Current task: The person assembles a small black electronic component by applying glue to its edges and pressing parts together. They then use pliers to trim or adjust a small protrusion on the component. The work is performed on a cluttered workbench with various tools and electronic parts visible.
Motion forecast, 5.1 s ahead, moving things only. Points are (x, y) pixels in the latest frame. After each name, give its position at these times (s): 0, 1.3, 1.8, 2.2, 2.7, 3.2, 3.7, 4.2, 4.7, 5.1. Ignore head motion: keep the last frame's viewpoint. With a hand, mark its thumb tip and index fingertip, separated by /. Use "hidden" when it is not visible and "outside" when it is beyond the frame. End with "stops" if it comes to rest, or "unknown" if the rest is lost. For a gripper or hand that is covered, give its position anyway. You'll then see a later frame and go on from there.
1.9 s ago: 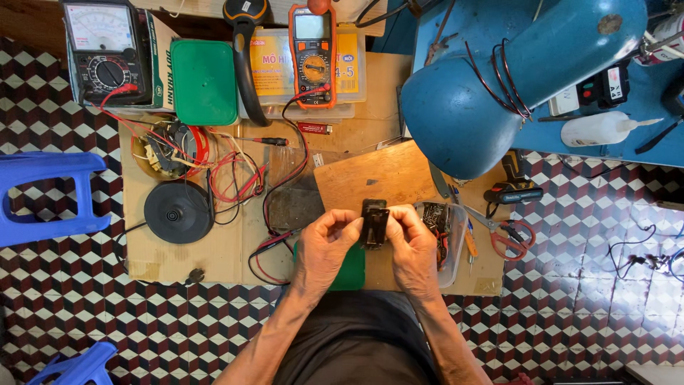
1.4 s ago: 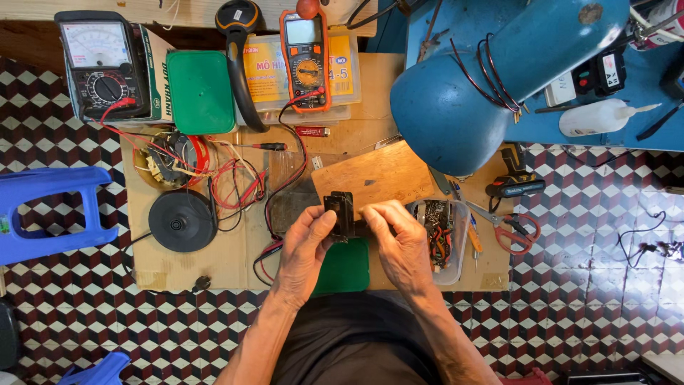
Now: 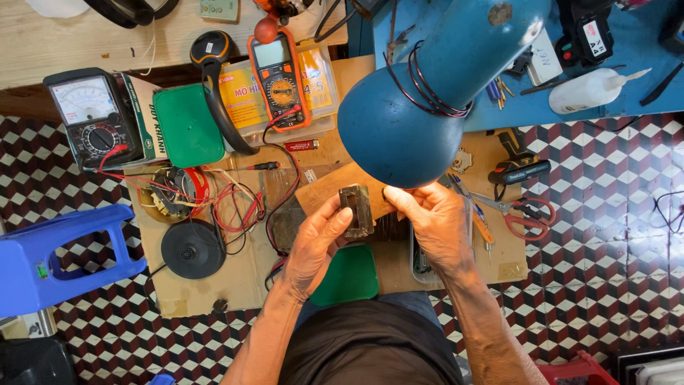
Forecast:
small black electronic component: (356, 210) (347, 204) (343, 201) stops
white glue bottle: (588, 91) (586, 101) (416, 235) (406, 219) (407, 216) (411, 213) (413, 212) (509, 182) (598, 87) (604, 84)
left hand: (347, 211)/(361, 191) (332, 198)/(351, 189) (330, 195)/(343, 180) (331, 195)/(342, 182) (329, 195)/(338, 182) (328, 194)/(336, 178) (327, 195)/(336, 179) (330, 185)/(337, 170) (330, 201)/(337, 182) (330, 203)/(339, 187)
right hand: (392, 193)/(388, 186) (571, 111)/(610, 98) (398, 240)/(406, 207) (382, 227)/(394, 190) (383, 228)/(393, 186) (383, 225)/(390, 187) (381, 227)/(390, 189) (476, 189)/(511, 157) (571, 104)/(637, 73) (441, 186)/(447, 183)

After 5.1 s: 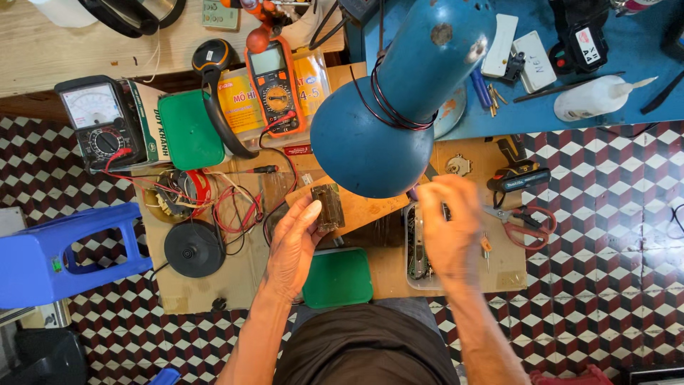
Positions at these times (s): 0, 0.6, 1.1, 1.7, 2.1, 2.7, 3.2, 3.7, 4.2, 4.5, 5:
small black electronic component: (327, 206) (337, 208) (349, 212) (355, 220) (354, 220) (349, 217) (348, 218) (355, 223) (358, 229) (358, 231) (352, 225)
left hand: (314, 208)/(325, 192) (322, 206)/(335, 190) (337, 209)/(346, 192) (344, 220)/(347, 198) (345, 221)/(351, 200) (335, 215)/(348, 199) (336, 215)/(347, 199) (346, 224)/(349, 202) (349, 233)/(352, 209) (349, 235)/(352, 213) (342, 223)/(345, 190)
right hand: (425, 194)/(431, 192) (399, 173)/(402, 169) (378, 191)/(371, 187) (371, 199)/(370, 188) (370, 201)/(370, 191) (380, 195)/(370, 197) (366, 200)/(359, 200) (373, 202)/(364, 205) (373, 212)/(368, 206) (372, 213)/(368, 207) (377, 203)/(365, 209)

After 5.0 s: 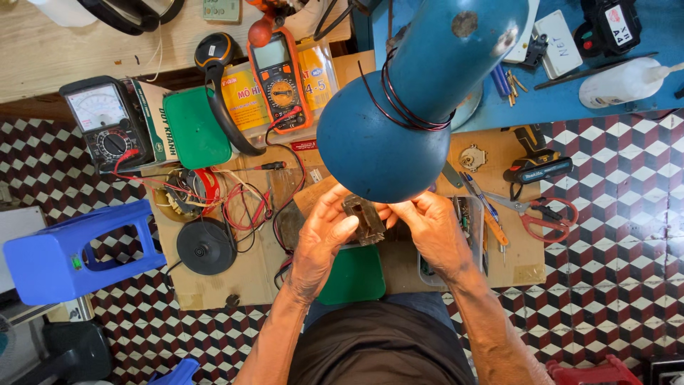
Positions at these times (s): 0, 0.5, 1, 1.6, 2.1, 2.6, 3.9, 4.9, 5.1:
small black electronic component: (363, 220) (361, 216) (361, 215) (365, 219) (369, 224) (368, 230) (361, 224) (383, 240) (382, 237)
left hand: (352, 220)/(355, 184) (342, 207)/(346, 173) (346, 212)/(350, 176) (357, 223)/(358, 189) (364, 239)/(366, 207) (357, 225)/(358, 215) (352, 222)/(351, 211) (386, 263)/(390, 232) (388, 260)/(388, 220)
right hand: (390, 196)/(377, 202) (372, 204)/(366, 192) (373, 203)/(371, 192) (372, 207)/(373, 194) (380, 215)/(383, 208) (379, 225)/(381, 216) (367, 220)/(366, 213) (408, 247)/(397, 235) (457, 228)/(457, 219)

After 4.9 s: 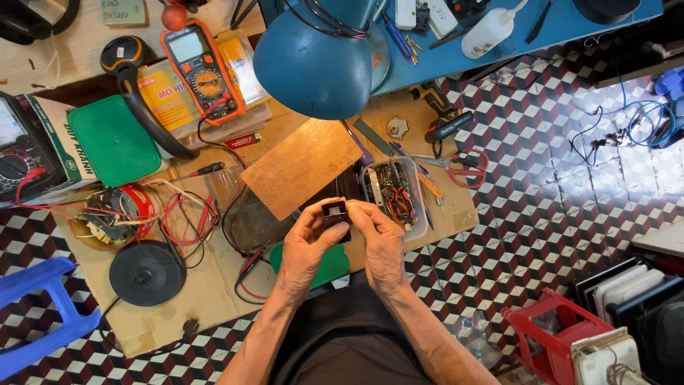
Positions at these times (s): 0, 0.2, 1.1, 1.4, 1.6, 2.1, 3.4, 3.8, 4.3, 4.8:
small black electronic component: (335, 212) (333, 206) (335, 169) (336, 172) (336, 176) (334, 181) (342, 172) (342, 176) (332, 171) (331, 172)
red and black handled pliers: (400, 201) (400, 201) (416, 201) (388, 207) (383, 205) (380, 206) (376, 209) (375, 214) (371, 214) (369, 212)
left hand: (342, 229)/(339, 204) (343, 224)/(334, 190) (333, 178)/(341, 154) (331, 177)/(345, 156) (328, 186)/(350, 159) (323, 191)/(350, 162) (318, 175)/(329, 153) (325, 176)/(326, 156) (324, 183)/(319, 156) (323, 185)/(314, 155)
right hand: (358, 212)/(346, 205) (394, 193)/(392, 187) (415, 214)/(396, 215) (397, 222)/(379, 232) (394, 222)/(378, 233) (389, 217)/(374, 233) (375, 219)/(374, 243) (376, 221)/(355, 239) (373, 217)/(352, 242) (372, 216)/(357, 242)

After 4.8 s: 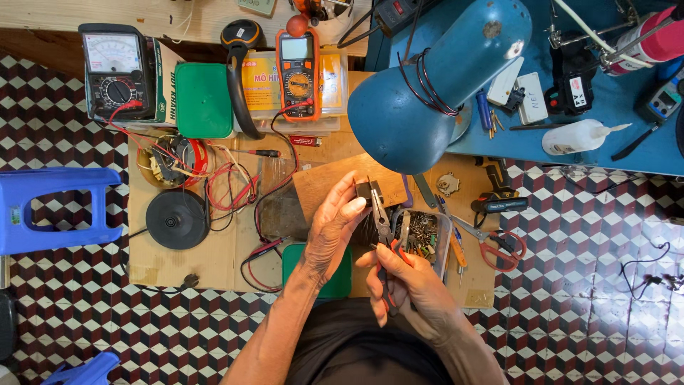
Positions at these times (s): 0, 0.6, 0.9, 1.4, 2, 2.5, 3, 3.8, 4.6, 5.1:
small black electronic component: (368, 194) (371, 202) (366, 198) (371, 205) (371, 205) (376, 207) (382, 207) (372, 210) (360, 204) (352, 200)
left hand: (357, 201)/(359, 172) (353, 193)/(375, 195) (358, 199)/(369, 182) (367, 211)/(369, 182) (368, 213)/(369, 181) (374, 217)/(371, 181) (380, 223)/(374, 195) (372, 221)/(368, 196) (349, 195)/(368, 191) (348, 202)/(364, 181)
right hand: (387, 247)/(365, 264) (388, 263)/(376, 285) (387, 267)/(362, 275) (384, 250)/(358, 261) (387, 247)/(360, 257) (395, 245)/(378, 266) (400, 257)/(371, 265) (396, 254)/(371, 269) (387, 263)/(366, 280) (386, 265)/(362, 281)

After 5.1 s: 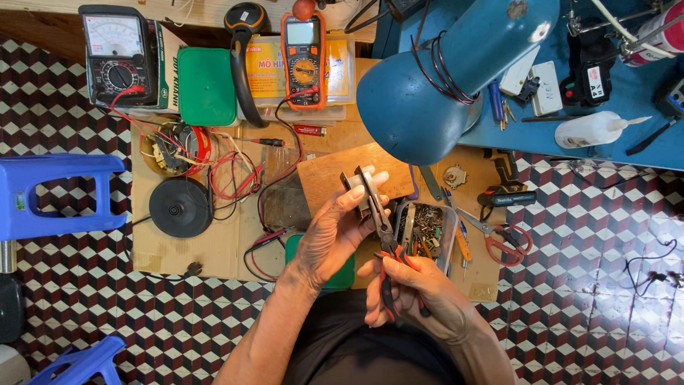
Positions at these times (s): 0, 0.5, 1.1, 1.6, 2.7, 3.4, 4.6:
small black electronic component: (358, 190) (361, 193) (368, 196) (368, 197) (368, 196) (365, 204) (364, 189)
red and black handled pliers: (388, 243) (386, 239) (386, 242) (386, 238) (384, 244) (386, 242) (401, 231)
left hand: (354, 191)/(370, 171) (357, 194)/(375, 172) (355, 195)/(379, 182) (358, 196)/(381, 187) (350, 181)/(373, 182) (353, 187)/(366, 189) (357, 177)/(372, 176)
right hand: (392, 257)/(367, 273) (391, 249)/(375, 273) (388, 256)/(370, 277) (390, 248)/(365, 269) (383, 263)/(358, 269) (388, 256)/(371, 272) (412, 242)/(368, 250)

